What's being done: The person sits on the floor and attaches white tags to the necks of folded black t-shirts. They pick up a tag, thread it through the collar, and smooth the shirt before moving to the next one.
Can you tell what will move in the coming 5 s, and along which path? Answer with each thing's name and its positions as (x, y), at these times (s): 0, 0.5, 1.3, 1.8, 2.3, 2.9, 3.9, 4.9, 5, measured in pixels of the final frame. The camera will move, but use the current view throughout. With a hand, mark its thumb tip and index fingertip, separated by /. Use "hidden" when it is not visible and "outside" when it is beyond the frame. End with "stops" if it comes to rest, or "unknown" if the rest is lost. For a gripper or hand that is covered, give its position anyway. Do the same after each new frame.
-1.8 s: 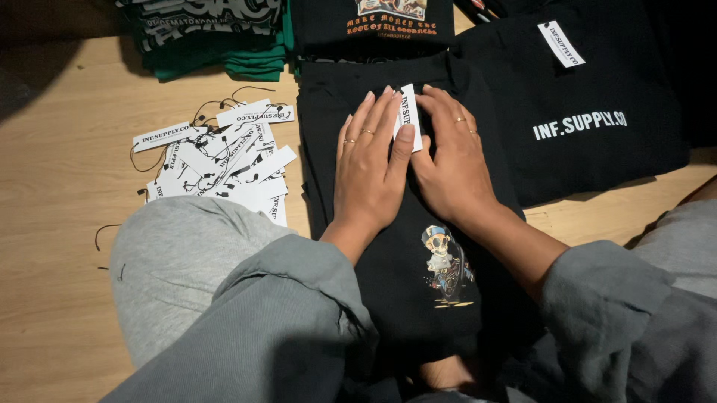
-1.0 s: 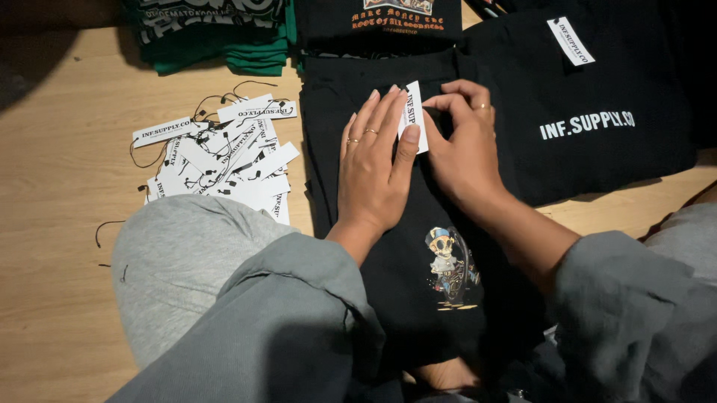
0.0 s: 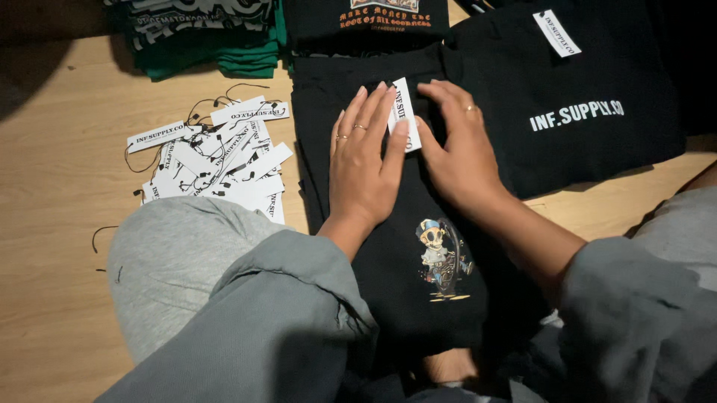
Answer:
left hand: (404, 127)/(390, 88) (386, 124)/(356, 82) (355, 147)/(313, 120) (334, 144)/(301, 149) (318, 148)/(308, 155) (318, 144)/(302, 149) (438, 148)/(395, 101) (411, 134)/(395, 98) (413, 134)/(396, 98)
right hand: (416, 122)/(420, 86) (435, 124)/(428, 86) (469, 156)/(482, 129) (475, 156)/(500, 140) (494, 136)/(508, 143) (498, 160)/(500, 183) (436, 129)/(422, 99) (432, 126)/(411, 100) (432, 127)/(410, 97)

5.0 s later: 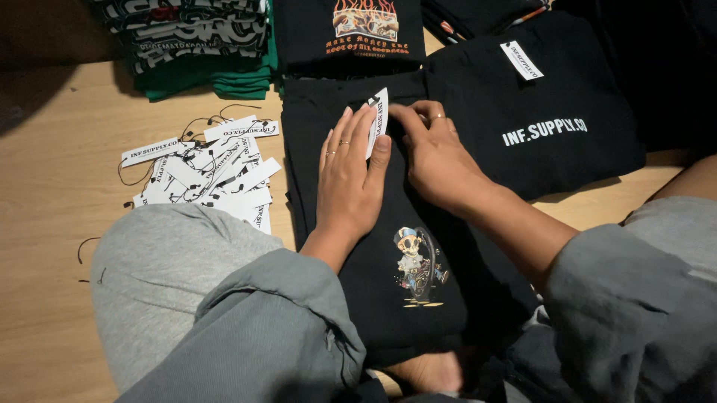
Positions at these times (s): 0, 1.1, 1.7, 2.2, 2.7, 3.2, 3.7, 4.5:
black t-shirt with skeleton print: (392, 216) (392, 216) (392, 216) (392, 219) (393, 221) (402, 215) (423, 209) (465, 130)
white brand hang tag: (378, 118) (389, 130) stops
left hand: (387, 139)/(374, 110) (384, 147)/(356, 109) (316, 159)/(284, 143) (303, 158)/(291, 164) (312, 166)/(283, 156) (319, 166)/(297, 168) (349, 151)/(326, 148) (386, 130)/(379, 85)
right hand: (409, 138)/(388, 112) (419, 142)/(436, 117) (432, 148)/(473, 134) (461, 160)/(487, 153) (473, 163)/(490, 151) (488, 148)/(499, 133) (503, 154)/(516, 139) (530, 97)/(508, 56)

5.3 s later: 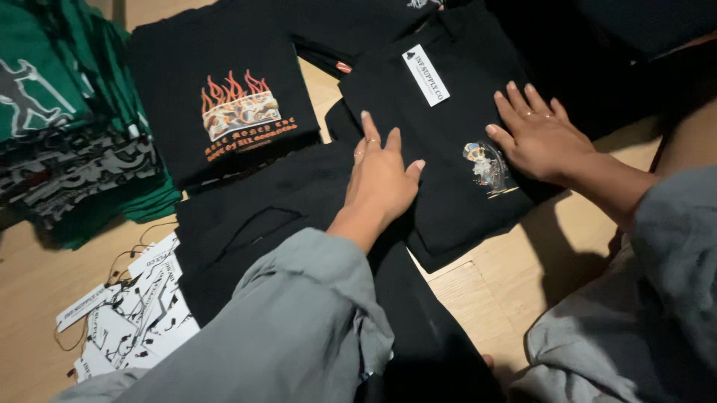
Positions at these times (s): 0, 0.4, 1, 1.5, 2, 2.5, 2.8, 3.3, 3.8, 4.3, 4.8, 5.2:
black t-shirt with skeleton print: (454, 132) (561, 125) stops
black t-shirt with white INF.SUPPLY.CO lettering: (387, 297) (387, 297) (407, 252) (402, 265) (388, 281) (419, 285) stops
white brand hang tag: (256, 210) (256, 210) (256, 210) (256, 210) (256, 210) (256, 210) (261, 215) (271, 212) (248, 226) (388, 192) (366, 201) (389, 197)
left hand: (419, 162)/(394, 131) (384, 196)/(363, 167) (394, 175)/(362, 135) (395, 187)/(372, 150) (348, 205)/(336, 163) (291, 214)/(255, 196) (279, 222)/(256, 202) (268, 220)/(250, 210) (268, 199)/(253, 206) (407, 169)/(392, 171) (382, 163)/(377, 174) (409, 166)/(398, 180)
right hand: (490, 128)/(499, 94) (439, 163)/(449, 136) (399, 155)/(394, 131) (397, 160)/(397, 139) (376, 206)/(369, 169) (377, 205)/(371, 170) (377, 205)/(370, 170) (376, 205)/(371, 171) (376, 205)/(371, 171) (390, 203)/(395, 171) (407, 184)/(401, 181) (392, 199)/(395, 187)

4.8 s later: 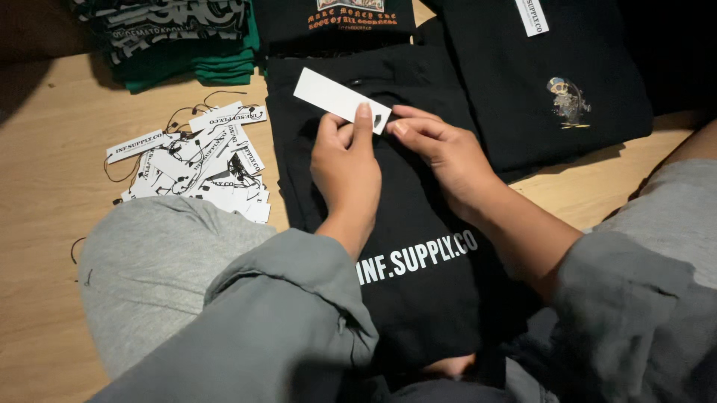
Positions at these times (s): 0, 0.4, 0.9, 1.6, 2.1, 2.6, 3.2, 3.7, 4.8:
white brand hang tag: (341, 100) (366, 99) (280, 123) (282, 170) (298, 174) (294, 176) (279, 190) (281, 189) (274, 193)
left hand: (366, 108)/(363, 123) (394, 108)/(385, 127) (293, 130)/(298, 136) (416, 110)/(419, 99) (431, 125)/(415, 133) (419, 130)/(415, 125) (364, 96)/(356, 106) (355, 115)/(352, 122) (365, 117)/(363, 114)
right hand: (393, 130)/(388, 129) (378, 146)/(381, 136) (399, 122)/(391, 133) (397, 137)/(391, 140) (427, 106)/(412, 119) (425, 110)/(416, 132) (405, 135)/(399, 102) (408, 148)/(376, 116) (411, 147)/(380, 116)

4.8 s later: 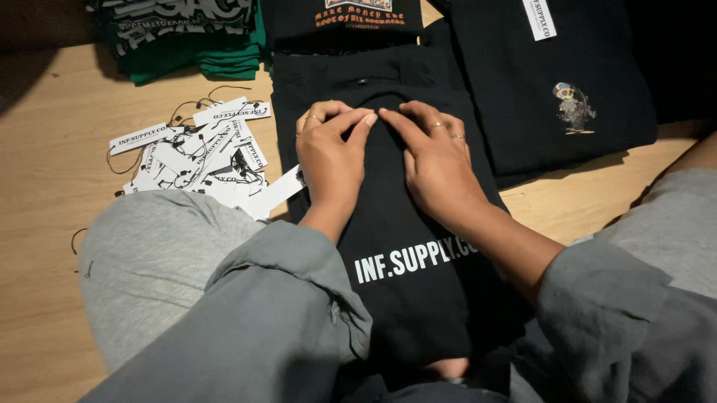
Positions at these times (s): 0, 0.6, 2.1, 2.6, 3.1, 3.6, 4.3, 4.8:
right hand: (415, 149)/(384, 116) (391, 121)/(384, 104) (382, 117)/(383, 113) stops

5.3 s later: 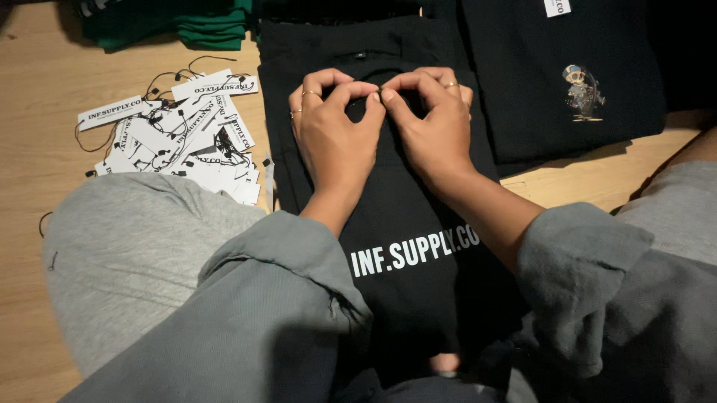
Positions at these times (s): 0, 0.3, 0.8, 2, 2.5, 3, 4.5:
white brand hang tag: (269, 185) (269, 185) (270, 184) (352, 107) (375, 101) (394, 117) (381, 120)
left hand: (373, 96)/(373, 95) (374, 97)/(375, 98) (374, 97)/(375, 98) (380, 113)/(316, 79) (357, 125)/(380, 91) (404, 157)/(436, 155) (397, 139)/(386, 92)
right hand: (386, 94)/(387, 92) (387, 91)/(386, 92) (387, 92)/(388, 94) (455, 102)/(451, 98) (418, 123)/(432, 117) (422, 125)/(434, 119) (401, 138)/(399, 122)

